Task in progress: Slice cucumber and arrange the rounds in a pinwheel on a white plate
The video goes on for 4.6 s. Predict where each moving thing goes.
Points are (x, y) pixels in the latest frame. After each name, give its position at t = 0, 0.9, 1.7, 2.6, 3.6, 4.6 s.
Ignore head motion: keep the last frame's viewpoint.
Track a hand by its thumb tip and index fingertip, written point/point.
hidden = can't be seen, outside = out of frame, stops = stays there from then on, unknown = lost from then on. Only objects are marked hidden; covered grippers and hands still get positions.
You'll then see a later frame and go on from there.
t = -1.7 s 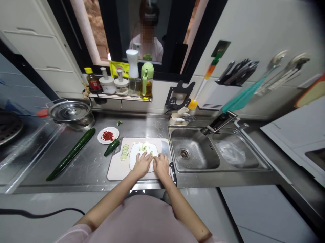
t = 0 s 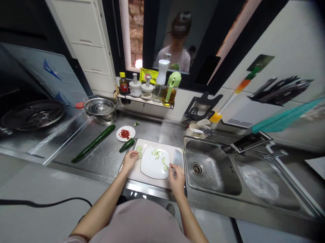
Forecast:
thin cucumber slice: (138, 156) (156, 157) (158, 156) (156, 161) (162, 161) (166, 166)
left hand: (140, 154)/(138, 153) (156, 156)/(155, 156) (157, 159)/(156, 154) (157, 163)/(156, 156) (161, 163)/(161, 158) (164, 167)/(164, 165)
right hand: (170, 168)/(168, 165) (158, 156)/(157, 158) (160, 157)/(159, 158) (155, 162)/(157, 165) (162, 162)/(164, 162) (169, 165)/(169, 165)

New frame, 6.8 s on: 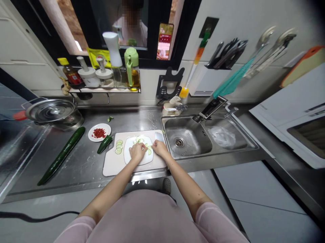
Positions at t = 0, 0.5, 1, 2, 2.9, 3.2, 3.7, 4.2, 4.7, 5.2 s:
thin cucumber slice: (118, 151) (118, 151) (118, 151) (118, 151) (121, 151) (127, 149) (128, 149) (130, 145) (133, 143) (132, 147)
left hand: (146, 147)/(145, 148) (146, 147)/(144, 149) (144, 145)/(143, 146) (115, 155)/(115, 153) (120, 148)/(119, 148) (125, 147)/(125, 145) (128, 147)/(129, 145) (128, 142)/(128, 142) (129, 143)/(131, 141) (130, 145)/(131, 144)
right hand: (152, 146)/(153, 146) (152, 147)/(153, 147) (153, 145)/(154, 145) (152, 154)/(152, 151) (145, 153)/(143, 152) (129, 148)/(130, 146) (129, 146)/(131, 148) (130, 141)/(132, 144) stops

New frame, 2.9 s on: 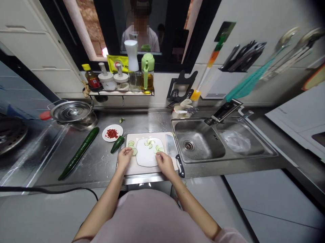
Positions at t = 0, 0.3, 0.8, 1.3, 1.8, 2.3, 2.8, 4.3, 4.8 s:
thin cucumber slice: (134, 152) (141, 151) (144, 151) (145, 146) (149, 145) (148, 148) (148, 147) (150, 156) (149, 157)
left hand: (133, 149)/(132, 149) (140, 148)/(139, 146) (144, 149)/(143, 146) (145, 144)/(144, 143) (145, 144)/(147, 143) (145, 147)/(147, 146) (147, 148)/(146, 143) (148, 156)/(148, 154) (148, 157)/(148, 155)
right hand: (157, 155)/(156, 155) (144, 150)/(144, 147) (144, 147)/(145, 149) (146, 142)/(148, 146) (149, 143)/(149, 145) (147, 144)/(147, 146) (150, 149)/(150, 152) (152, 160)/(152, 160) (152, 162)/(151, 162)

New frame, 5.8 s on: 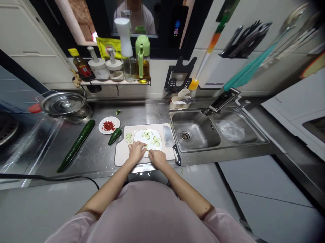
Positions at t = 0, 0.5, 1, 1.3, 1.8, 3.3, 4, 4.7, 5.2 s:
thin cucumber slice: (128, 139) (128, 139) (128, 139) (128, 139) (128, 139) (147, 134) (151, 137) (153, 138) (147, 138)
left hand: (146, 148)/(146, 146) (145, 148)/(146, 146) (144, 146)/(144, 144) (132, 148)/(132, 146) (128, 141)/(125, 139) (146, 134)/(145, 132) (148, 134)/(149, 133) (147, 138)/(150, 137) (143, 136)/(147, 135)
right hand: (150, 153)/(150, 153) (150, 153)/(150, 152) (154, 148)/(153, 146) (163, 148)/(161, 147) (163, 148)/(160, 147) (149, 133)/(148, 136) (151, 133)/(150, 135) (151, 135)/(152, 139) (150, 136)/(151, 139)

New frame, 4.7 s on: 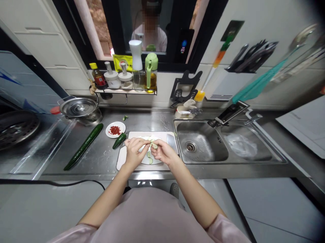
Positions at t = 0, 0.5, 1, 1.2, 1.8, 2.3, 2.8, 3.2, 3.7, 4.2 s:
thin cucumber slice: (154, 145) (149, 145) (149, 147) (148, 152) (149, 154) (149, 154) (150, 155) (152, 156) stops
left hand: (149, 145)/(151, 144) (145, 142)/(149, 142) (148, 150)/(147, 144) (147, 153)/(146, 150) (144, 157)/(146, 156) (145, 157)/(146, 157) (147, 155)/(147, 155) stops
right hand: (153, 142)/(153, 146) (152, 143)/(153, 146) (149, 150)/(153, 152) (149, 154)/(152, 155) (151, 155)/(153, 156) (151, 155)/(153, 155) (152, 153)/(154, 152) (155, 155)/(156, 153) stops

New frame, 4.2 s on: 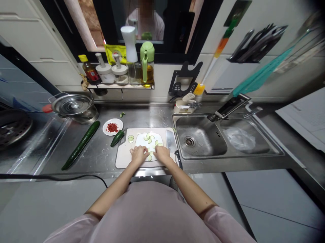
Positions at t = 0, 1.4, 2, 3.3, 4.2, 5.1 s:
thin cucumber slice: (131, 139) (131, 138) (143, 139) (146, 141) (141, 140) (139, 142)
left hand: (148, 152)/(147, 152) (130, 140)/(129, 140) (143, 136)/(140, 134) (144, 140)/(145, 140) (141, 141)/(139, 136) (137, 142)/(139, 138)
right hand: (154, 152)/(156, 150) (160, 150)/(161, 153) (145, 136)/(145, 136) (146, 139)/(147, 141) (144, 143)/(143, 145) (142, 144)/(143, 143)

